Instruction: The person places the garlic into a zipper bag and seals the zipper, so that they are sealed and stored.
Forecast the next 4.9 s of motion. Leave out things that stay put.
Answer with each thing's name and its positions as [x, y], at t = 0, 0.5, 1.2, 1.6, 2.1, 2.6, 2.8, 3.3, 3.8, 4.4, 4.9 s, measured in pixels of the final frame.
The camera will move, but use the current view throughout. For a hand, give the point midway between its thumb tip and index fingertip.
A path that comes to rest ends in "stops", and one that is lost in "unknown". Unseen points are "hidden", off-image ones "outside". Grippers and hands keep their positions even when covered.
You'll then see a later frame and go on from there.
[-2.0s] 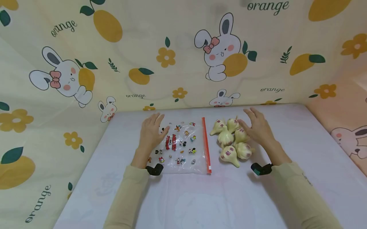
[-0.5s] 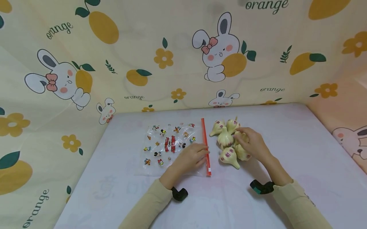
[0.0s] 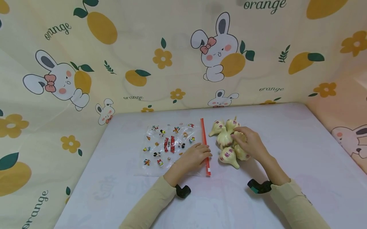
left hand: [213, 157] [210, 155] [208, 149] [208, 147] [209, 148] [210, 150] [210, 149] [208, 136] [210, 137] [204, 137] [202, 134]
right hand: [237, 133] [235, 130] [221, 130] [212, 133] stops

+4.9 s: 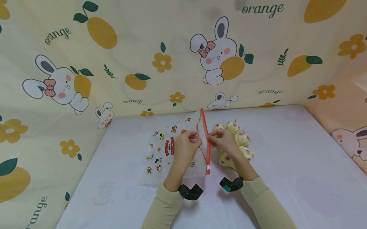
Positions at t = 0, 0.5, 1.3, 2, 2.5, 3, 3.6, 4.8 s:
clear cartoon-print zipper bag with red seal: [175, 148] [179, 146] [183, 142] [181, 142] stops
left hand: [202, 137] [194, 130] [182, 122] stops
right hand: [211, 136] [213, 136] [219, 135] [217, 134] [219, 135] [227, 142] [244, 147] [246, 155]

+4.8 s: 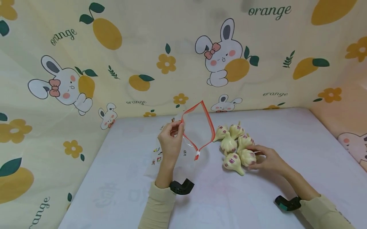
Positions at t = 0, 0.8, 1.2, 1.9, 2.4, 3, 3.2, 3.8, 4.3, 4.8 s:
purple-streaked garlic bulb: [248, 158] [248, 155] [247, 152] [241, 144] [235, 139] [227, 134] [226, 132] [220, 129] [211, 131] [207, 131]
right hand: [250, 158] [252, 155] [251, 152] [245, 144] [239, 137] [231, 133] [230, 131] [225, 128] [216, 129] [211, 131]

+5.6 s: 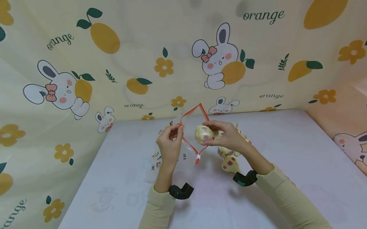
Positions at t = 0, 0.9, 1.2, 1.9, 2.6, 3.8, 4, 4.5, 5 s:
right hand: [207, 134] [217, 138] [221, 139] [227, 147] [233, 156] [234, 161] stops

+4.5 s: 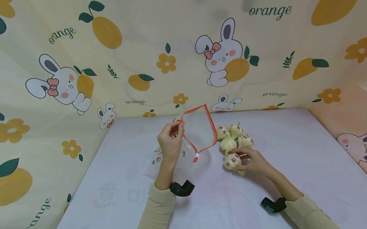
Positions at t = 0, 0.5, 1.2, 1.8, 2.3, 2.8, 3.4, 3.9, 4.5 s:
purple-streaked garlic bulb: [232, 162] [232, 162] [233, 156] [231, 151] [227, 145] [225, 143] [226, 141] [226, 138] [220, 133]
right hand: [236, 161] [236, 160] [237, 156] [235, 151] [230, 143] [229, 141] [231, 140] [231, 137] [226, 132]

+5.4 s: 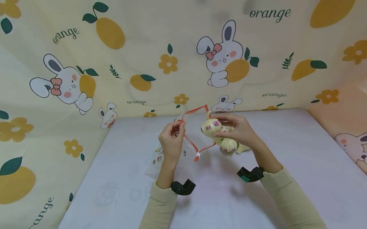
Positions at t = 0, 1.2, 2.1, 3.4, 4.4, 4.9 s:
right hand: [217, 126] [211, 130] [232, 131] [247, 132] [250, 138] [250, 139]

